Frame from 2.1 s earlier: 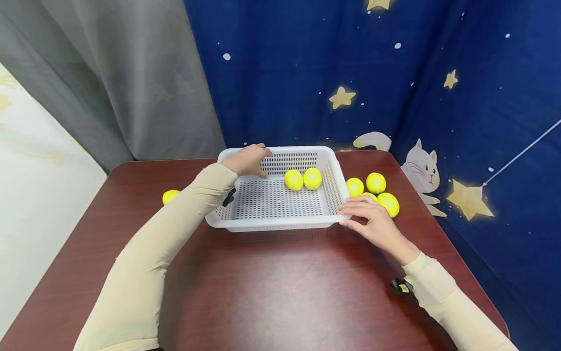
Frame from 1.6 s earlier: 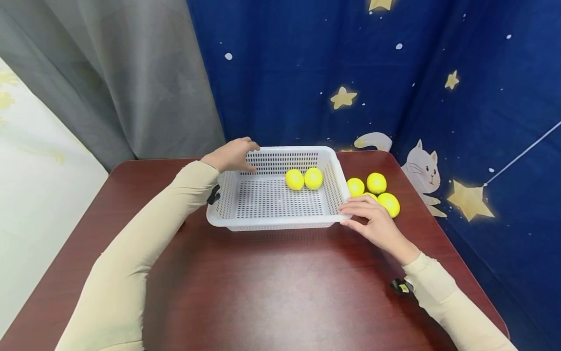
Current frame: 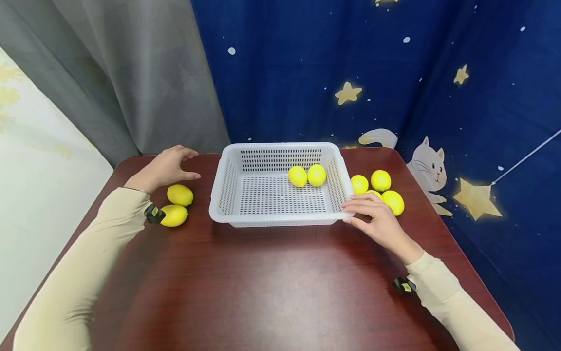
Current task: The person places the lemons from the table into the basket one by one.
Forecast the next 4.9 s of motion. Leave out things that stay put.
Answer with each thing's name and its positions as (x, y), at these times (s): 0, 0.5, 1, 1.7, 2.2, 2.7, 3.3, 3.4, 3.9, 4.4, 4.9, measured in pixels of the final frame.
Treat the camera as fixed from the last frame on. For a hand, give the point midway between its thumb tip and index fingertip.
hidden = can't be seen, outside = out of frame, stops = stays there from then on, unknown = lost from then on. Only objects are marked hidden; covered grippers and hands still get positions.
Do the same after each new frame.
yellow lemon: (180, 195) (180, 195) (180, 195) (181, 194) (182, 195) (184, 194) (186, 193) (186, 192) (188, 179) (189, 166) (195, 157)
left hand: (191, 166) (183, 182) (181, 192) (175, 197) (177, 198) (179, 197) (180, 193) (180, 192) (181, 179) (183, 166) (189, 157)

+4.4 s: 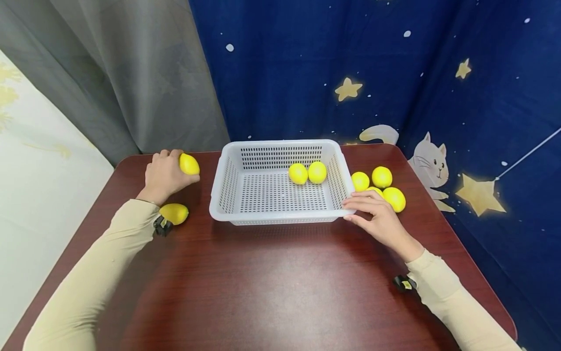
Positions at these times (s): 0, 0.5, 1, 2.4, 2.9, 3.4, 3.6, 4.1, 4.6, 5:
yellow lemon: (188, 165) (194, 156) (207, 149) (247, 146) (258, 148) (265, 151) (268, 153) (273, 158) (277, 161) (279, 164)
left hand: (182, 165) (188, 156) (201, 151) (241, 147) (252, 150) (259, 154) (263, 154) (267, 162) (270, 167) (271, 171)

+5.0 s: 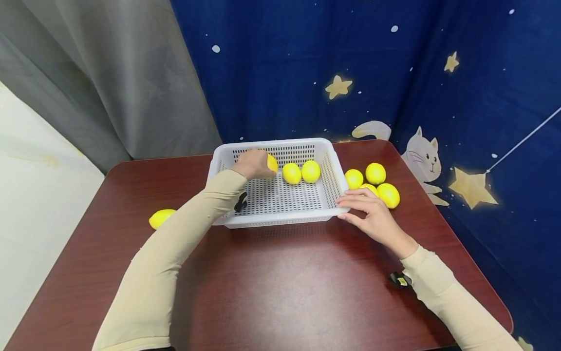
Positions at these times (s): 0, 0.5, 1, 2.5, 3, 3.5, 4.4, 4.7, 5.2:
left hand: (264, 172) (266, 176) (268, 177) (271, 176) (269, 177) (270, 177) (265, 167) (256, 165) (240, 161)

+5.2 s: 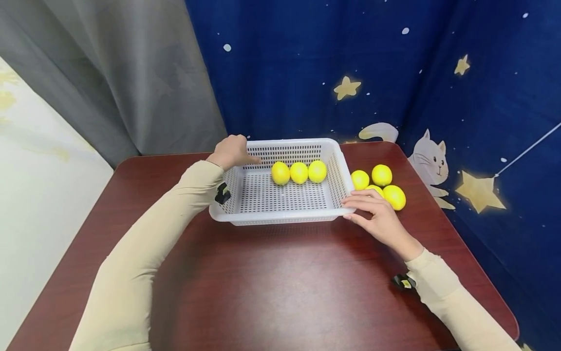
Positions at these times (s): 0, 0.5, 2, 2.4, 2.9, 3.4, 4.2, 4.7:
yellow lemon: (174, 215) (174, 215) (174, 215) (174, 215) (177, 214) (180, 211) (185, 207) (186, 203)
left hand: (248, 159) (228, 154) (176, 202) (173, 210) (175, 212) (177, 215) (179, 211) (179, 207)

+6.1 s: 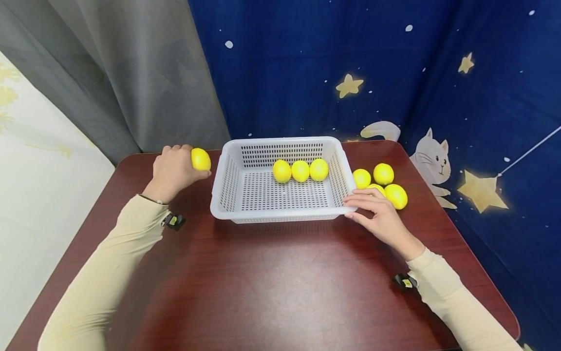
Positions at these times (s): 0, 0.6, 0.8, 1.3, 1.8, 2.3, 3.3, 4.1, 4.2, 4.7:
yellow lemon: (200, 160) (212, 153) (217, 151) (227, 151) (238, 148) (247, 145) (262, 158) (266, 169) stops
left hand: (191, 165) (205, 158) (209, 156) (221, 156) (232, 154) (242, 152) (258, 164) (262, 171) stops

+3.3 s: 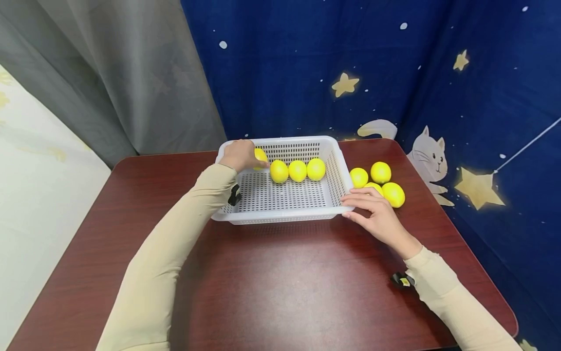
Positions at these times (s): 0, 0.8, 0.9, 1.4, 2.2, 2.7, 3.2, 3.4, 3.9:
yellow lemon: (259, 158) (262, 169) (263, 170) (262, 172) stops
left hand: (255, 165) (259, 172) (259, 172) (259, 175) (258, 177) (258, 177) (257, 162) stops

